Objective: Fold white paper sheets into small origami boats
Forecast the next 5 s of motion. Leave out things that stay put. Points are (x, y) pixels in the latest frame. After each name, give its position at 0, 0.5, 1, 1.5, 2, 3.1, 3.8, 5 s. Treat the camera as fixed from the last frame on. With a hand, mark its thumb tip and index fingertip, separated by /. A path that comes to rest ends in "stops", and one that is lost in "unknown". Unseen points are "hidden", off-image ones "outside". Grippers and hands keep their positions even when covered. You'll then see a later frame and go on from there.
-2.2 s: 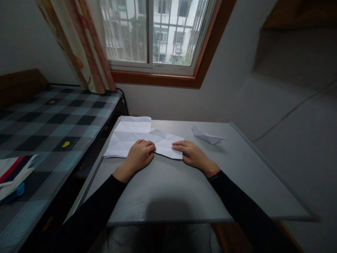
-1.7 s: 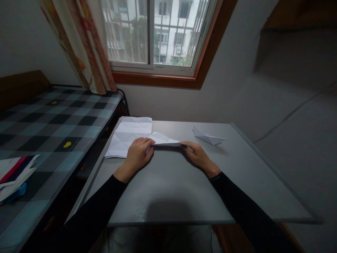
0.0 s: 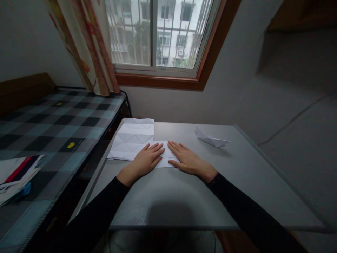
folded white origami paper: (166, 155) (167, 154) (165, 154) (170, 155) (169, 156) (171, 160) (176, 155) (173, 156)
left hand: (161, 158)/(166, 150) (161, 158)/(166, 150) (157, 152)/(152, 136) (166, 163)/(169, 150) (169, 170)/(169, 150) (162, 160)/(164, 147) (162, 152)/(161, 153) (158, 155)/(161, 156)
right hand: (168, 163)/(165, 145) (171, 166)/(169, 147) (175, 169)/(172, 149) (175, 168)/(172, 149) (175, 170)/(172, 149) (179, 160)/(176, 150) (186, 154)/(184, 155) (185, 158)/(181, 153)

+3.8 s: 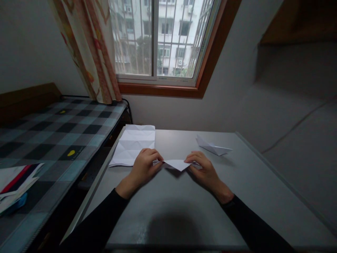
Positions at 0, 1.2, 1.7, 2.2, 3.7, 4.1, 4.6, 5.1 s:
folded white origami paper: (177, 164) (174, 164) (175, 165) (174, 165) (175, 163) (175, 162) (175, 158) (171, 164)
left hand: (163, 161)/(162, 162) (158, 163)/(162, 165) (156, 163)/(161, 164) (156, 163)/(161, 164) (155, 163)/(161, 164) (156, 161)/(161, 161) (154, 156)/(159, 155) (152, 161)/(157, 163)
right hand: (187, 163)/(185, 164) (187, 167)/(182, 162) (192, 169)/(188, 163) (193, 169)/(187, 164) (191, 169)/(189, 162) (192, 166)/(189, 164) (187, 167)/(184, 162) (188, 163)/(186, 165)

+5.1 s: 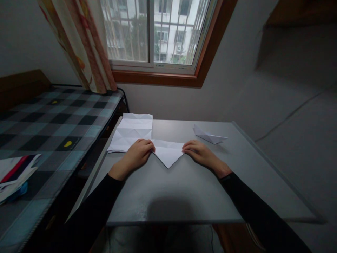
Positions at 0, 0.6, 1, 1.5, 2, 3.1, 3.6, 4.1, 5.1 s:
folded white origami paper: (168, 153) (167, 152) (168, 152) (168, 157) (166, 158) (165, 154) (171, 143) (169, 147) (170, 146)
left hand: (150, 150)/(155, 152) (151, 149)/(153, 138) (151, 149)/(153, 136) (151, 152)/(154, 152) (153, 151)/(158, 148) (156, 146)/(154, 144) (155, 148)/(158, 148) (150, 153)/(155, 152) (157, 150)/(158, 149)
right hand: (185, 151)/(182, 153) (182, 151)/(178, 143) (183, 151)/(179, 142) (184, 155)/(182, 156) (179, 158)/(175, 153) (181, 153)/(180, 150) (190, 147)/(187, 148) (185, 150)/(184, 150) (181, 153)/(177, 144)

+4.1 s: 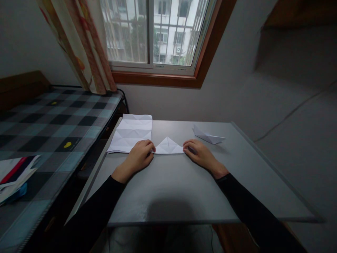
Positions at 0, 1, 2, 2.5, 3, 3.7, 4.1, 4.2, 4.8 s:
left hand: (150, 153)/(154, 153) (157, 150)/(157, 149) (151, 149)/(154, 149) (156, 153)/(155, 154) (154, 154)/(155, 156) (154, 153)/(154, 156) (154, 152)/(154, 154) (155, 151)/(155, 153) (160, 148)/(153, 151)
right hand: (185, 151)/(183, 150) (181, 153)/(177, 145) (182, 150)/(180, 147) (185, 157)/(177, 154) (188, 163)/(178, 154) (189, 161)/(183, 158) (171, 152)/(169, 147) (171, 150)/(169, 149) (172, 143)/(170, 144)

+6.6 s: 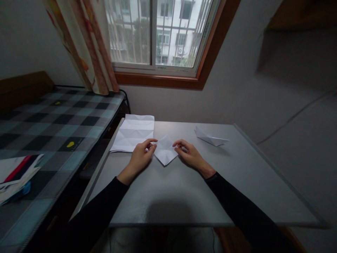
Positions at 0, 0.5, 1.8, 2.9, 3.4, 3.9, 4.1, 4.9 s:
folded white origami paper: (165, 150) (165, 151) (168, 147) (168, 153) (167, 158) stops
left hand: (156, 146)/(158, 142) (156, 148)/(157, 144) (157, 145)/(158, 144) (157, 153)/(159, 148) (158, 157)/(159, 157) (164, 161)/(163, 154) (164, 161)/(164, 153) (161, 157)/(165, 155)
right hand: (175, 148)/(173, 147) (177, 150)/(173, 144) (179, 145)/(179, 144) (176, 154)/(173, 145) (174, 158)/(173, 159) (173, 158)/(169, 155) (172, 160)/(170, 155) (170, 161)/(171, 156)

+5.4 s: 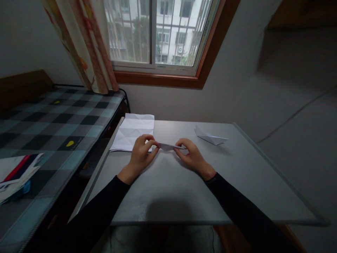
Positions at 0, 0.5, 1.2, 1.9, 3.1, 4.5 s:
folded white origami paper: (167, 147) (163, 146) (166, 149) (167, 148) (168, 149) (167, 155)
left hand: (157, 146)/(158, 146) (164, 150)/(162, 148) (164, 152)/(163, 149) (157, 149)/(162, 148) (164, 153)/(165, 151) (164, 164)/(167, 151)
right hand: (175, 149)/(175, 149) (169, 154)/(165, 150) (169, 154)/(168, 146) (175, 147)/(170, 146) (172, 151)/(174, 151) (172, 163)/(167, 149)

